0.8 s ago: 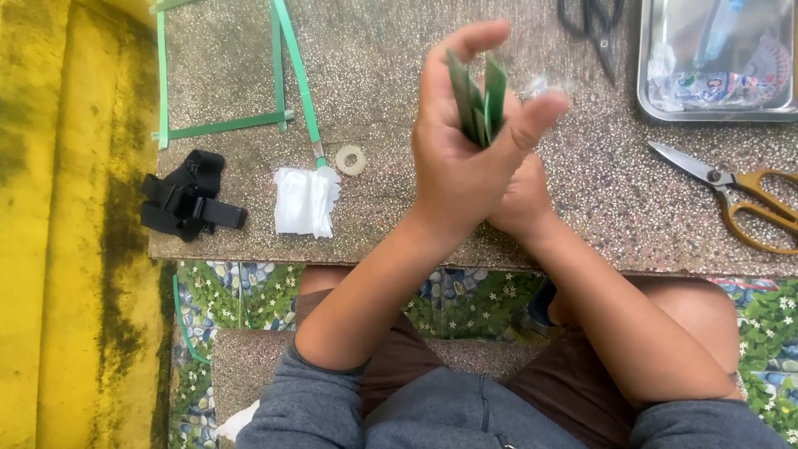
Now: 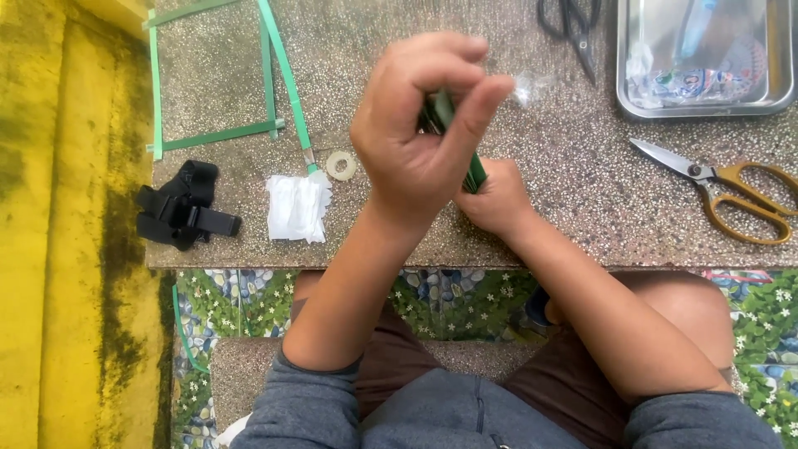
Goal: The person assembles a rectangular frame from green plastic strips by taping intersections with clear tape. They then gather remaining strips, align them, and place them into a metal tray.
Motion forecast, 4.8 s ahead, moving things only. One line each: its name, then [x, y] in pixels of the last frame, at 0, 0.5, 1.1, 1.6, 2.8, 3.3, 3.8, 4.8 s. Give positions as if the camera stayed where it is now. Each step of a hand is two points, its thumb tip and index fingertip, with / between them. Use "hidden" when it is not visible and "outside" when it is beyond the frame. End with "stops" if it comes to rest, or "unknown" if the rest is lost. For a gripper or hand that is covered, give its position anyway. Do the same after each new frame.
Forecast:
bundle of green plastic strips: [456, 140] [452, 128] [518, 18] outside [775, 28] [774, 32] [767, 34] [752, 64]
clear plastic bag with printed label: [696, 57] [696, 57] [696, 57] [696, 57] [700, 21] [689, 25] [692, 26] [688, 41]
left hand: [501, 93]/[479, 88] [500, 118]/[430, 13] [446, 103]/[405, 45] [444, 154]/[435, 131] [722, 113]/[728, 71] [728, 121]/[692, 92] [729, 124]/[730, 56] [441, 194]/[435, 193]
right hand: [449, 186]/[471, 199] [452, 183]/[473, 200] [587, 107]/[575, 99] [789, 61]/outside [768, 75]/[790, 86] [762, 86]/[792, 82] [740, 78]/outside [634, 54]/[628, 62]

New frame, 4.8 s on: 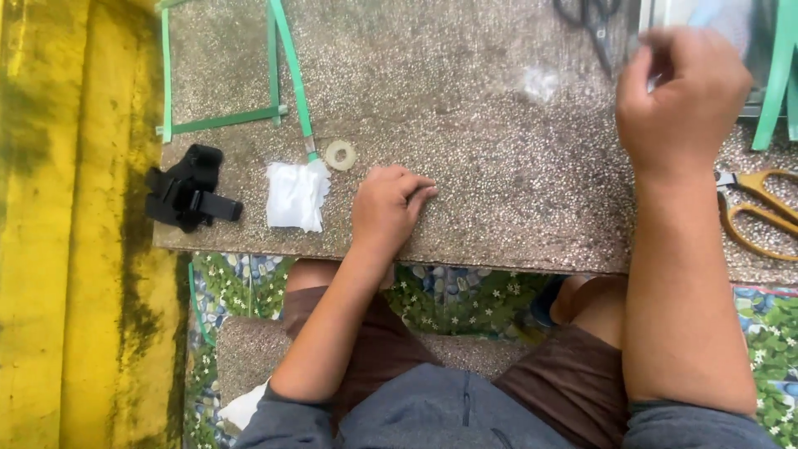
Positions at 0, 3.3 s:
bundle of green plastic strips: [781, 62] outside
left hand: [436, 190]/[431, 188] outside
right hand: [648, 48]/[641, 56] outside

